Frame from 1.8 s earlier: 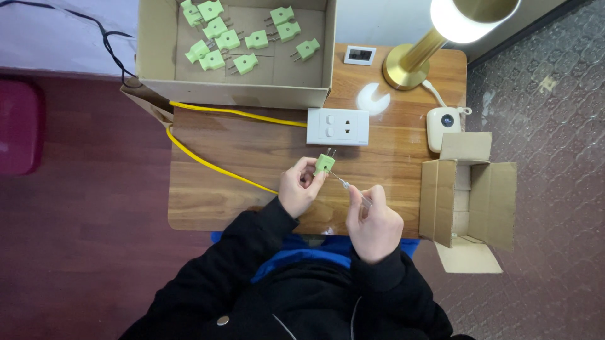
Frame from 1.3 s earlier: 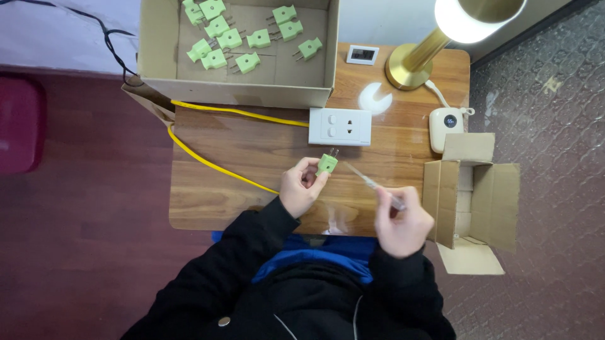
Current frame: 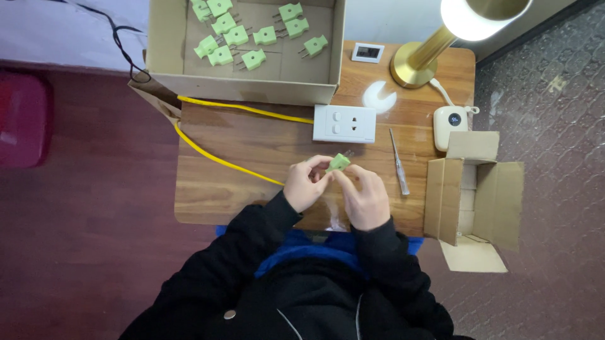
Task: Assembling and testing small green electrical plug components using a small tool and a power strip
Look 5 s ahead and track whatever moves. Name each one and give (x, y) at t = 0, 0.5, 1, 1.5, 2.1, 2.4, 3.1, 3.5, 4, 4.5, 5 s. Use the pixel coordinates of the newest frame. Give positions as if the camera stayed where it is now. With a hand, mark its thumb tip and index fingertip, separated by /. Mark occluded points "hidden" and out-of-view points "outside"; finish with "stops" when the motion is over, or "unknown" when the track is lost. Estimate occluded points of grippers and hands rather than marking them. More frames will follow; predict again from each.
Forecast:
green two-pin plug: (339, 162) (353, 142) (360, 124) (361, 120) (357, 120) stops
yellow cable: (227, 164) (248, 156) (269, 132) (267, 124) stops
left hand: (335, 174)/(335, 162) (340, 163)/(345, 143) (330, 149)/(331, 136) (338, 141)/(333, 115) (337, 138)/(336, 113) (338, 140)/(337, 113) (337, 145)/(332, 124) (342, 144)/(330, 132) (341, 144)/(328, 122) (340, 144)/(327, 115) (339, 143)/(327, 110)
right hand: (346, 178)/(337, 172) (349, 155)/(343, 149) (362, 128)/(365, 116) (355, 123)/(360, 112) (352, 125)/(360, 112) stops

